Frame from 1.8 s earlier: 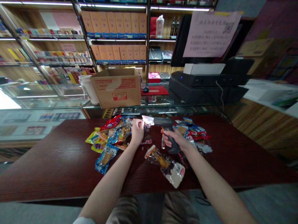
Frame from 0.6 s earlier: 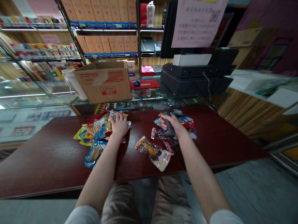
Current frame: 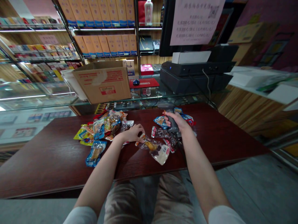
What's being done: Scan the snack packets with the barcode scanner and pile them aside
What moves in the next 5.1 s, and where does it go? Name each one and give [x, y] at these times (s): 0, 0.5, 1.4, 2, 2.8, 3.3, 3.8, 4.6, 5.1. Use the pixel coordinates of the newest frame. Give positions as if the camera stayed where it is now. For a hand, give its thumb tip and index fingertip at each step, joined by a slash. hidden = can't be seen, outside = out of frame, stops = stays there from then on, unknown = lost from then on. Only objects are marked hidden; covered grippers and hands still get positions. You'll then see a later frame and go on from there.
gray handheld barcode scanner: [171, 119] [169, 117] [168, 117] [182, 114] [185, 115] [167, 119] [154, 121] [180, 118] [186, 116]
clear packet with golden-brown meat: [154, 147] [134, 112] [136, 113] [129, 119] stops
blue snack packet: [161, 121] [161, 121] [161, 121] [161, 121] [157, 117] [133, 115] [131, 113] [119, 112] [126, 117]
blue snack packet: hidden hidden hidden [169, 120] [169, 120] [169, 120] [169, 120] [169, 120] [159, 122]
left hand: [143, 143]/[144, 136] [135, 117]/[127, 118] [133, 118]/[128, 117] [132, 121]/[133, 117] [156, 118]/[153, 116] [134, 114]/[129, 108] [134, 118]/[129, 110] [129, 116]/[128, 111] [158, 125]/[153, 124]
right hand: [164, 113]/[164, 113] [163, 113]/[163, 113] [162, 113]/[161, 113] [175, 107]/[176, 108] [180, 111]/[179, 112] [160, 115]/[159, 115] [147, 117]/[147, 119] [173, 113]/[173, 113] [181, 111]/[181, 112]

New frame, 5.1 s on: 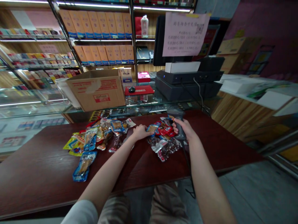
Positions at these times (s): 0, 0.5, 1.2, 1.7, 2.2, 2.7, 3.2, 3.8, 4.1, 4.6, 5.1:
gray handheld barcode scanner: [178, 123] [171, 127] [152, 128] [172, 125] [174, 129] [172, 128] [152, 126] [148, 126] [159, 122] [180, 122] [180, 123]
blue snack packet: [153, 129] [139, 121] [127, 123] [124, 127] [134, 131] stops
clear red-edged packet of dark meat: [155, 142] [155, 142] [155, 142] [155, 142] [156, 140] [142, 128] [122, 119] [125, 121] [122, 124] [127, 126] [125, 130]
left hand: [152, 133]/[147, 131] [140, 127]/[137, 122] [128, 128]/[127, 124] [123, 128]/[118, 119] [150, 138]/[145, 133] [136, 124]/[128, 123] [118, 126]/[116, 120] [120, 127]/[120, 121] [116, 129]/[115, 119] [140, 142]/[138, 131] [158, 125]/[151, 124]
right hand: [173, 119]/[174, 120] [165, 122]/[164, 123] [144, 124]/[145, 126] [167, 122]/[167, 123] [168, 124]/[168, 125] [167, 124]/[167, 125] [145, 121]/[145, 121] [142, 122]/[144, 123] [153, 118]/[152, 117] [176, 118]/[175, 119] [177, 118]/[176, 119]

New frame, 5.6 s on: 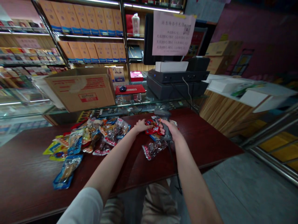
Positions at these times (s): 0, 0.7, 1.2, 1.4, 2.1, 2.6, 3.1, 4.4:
gray handheld barcode scanner: [165, 126] [164, 126] [158, 128] [148, 128] [140, 131] [154, 123] [174, 124] [137, 133]
red snack packet: [149, 123] [146, 123] [118, 122] [107, 124] [104, 125] [96, 127] [109, 123] [109, 123]
red snack packet: hidden hidden [147, 131] [147, 131] [147, 131] [147, 131] [149, 130] [118, 117]
left hand: [152, 127]/[146, 120] [148, 128]/[145, 121] [120, 122]/[116, 120] [111, 124]/[107, 122] [109, 125]/[106, 122] [107, 128]/[103, 122] [148, 131]/[147, 124] [118, 126]/[116, 115]
right hand: [160, 119]/[160, 121] [158, 121]/[159, 122] [150, 123]/[151, 123] [140, 121]/[139, 122] [133, 127]/[134, 128] [148, 119]/[148, 118] [170, 119]/[168, 120] [130, 126]/[130, 127]

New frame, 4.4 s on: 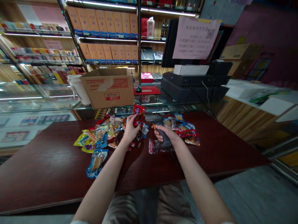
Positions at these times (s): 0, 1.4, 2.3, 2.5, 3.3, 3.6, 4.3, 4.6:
gray handheld barcode scanner: [161, 133] [187, 127] [193, 129] [193, 128] [169, 126] [159, 131] [161, 132] [180, 126]
red snack packet: [138, 116] [134, 125] stops
blue snack packet: [168, 123] [168, 123] [169, 122] [168, 123] [142, 123] [138, 124] [135, 125] [132, 127]
left hand: [139, 125]/[138, 115] [138, 125]/[133, 121] [169, 123]/[160, 120] [170, 124]/[164, 122] [143, 125]/[140, 116] [139, 127]/[137, 118] [133, 128]/[132, 118] [130, 128]/[128, 119]
right hand: [155, 125]/[153, 127] [181, 120]/[179, 121] [189, 122]/[185, 123] [190, 123]/[186, 123] [164, 120]/[161, 121] [153, 126]/[151, 128] [156, 126]/[153, 126] [174, 120]/[172, 120]

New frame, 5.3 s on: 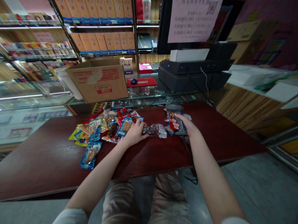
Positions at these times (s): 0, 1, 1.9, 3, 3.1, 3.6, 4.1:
gray handheld barcode scanner: [178, 119] [148, 120] [161, 115] [188, 118] [188, 118] [185, 119] [155, 117]
clear red-edged packet of dark meat: [153, 130] [130, 113] [130, 116] [145, 121] stops
clear red-edged packet of dark meat: [164, 115] [164, 115] hidden [170, 113] [169, 113] [147, 111] [135, 113]
left hand: [148, 135]/[146, 126] [129, 118]/[123, 119] [127, 121]/[123, 117] [169, 118]/[167, 119] [167, 118]/[165, 118] [148, 122]/[145, 114] [136, 121]/[134, 114]
right hand: [173, 114]/[172, 115] [141, 113]/[141, 114] [155, 110]/[154, 111] [185, 112]/[183, 113] [185, 112]/[183, 113] [181, 114]/[177, 114] [149, 112]/[148, 113]

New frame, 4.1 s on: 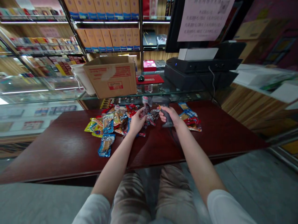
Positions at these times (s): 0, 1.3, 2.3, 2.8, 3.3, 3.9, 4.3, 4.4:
gray handheld barcode scanner: [166, 113] [182, 111] [206, 117] [205, 118] [178, 117] [165, 119] [177, 116] [183, 114]
clear red-edged packet of dark meat: [146, 108] [141, 113] [150, 115] stops
blue snack packet: [186, 116] hidden [189, 113] [177, 108] [143, 104] [139, 108] [136, 112] [134, 112]
left hand: [146, 116]/[144, 110] [139, 116]/[136, 111] [188, 118]/[180, 114] [178, 107]/[173, 104] [142, 105]/[140, 100] [136, 107]/[136, 103] [132, 111]/[129, 105] [131, 112]/[128, 105]
right hand: [161, 108]/[159, 108] [178, 105]/[175, 106] [203, 111]/[201, 113] [202, 112]/[199, 114] [171, 112]/[169, 113] [160, 115]/[160, 118] [170, 110]/[169, 110] [176, 108]/[174, 109]

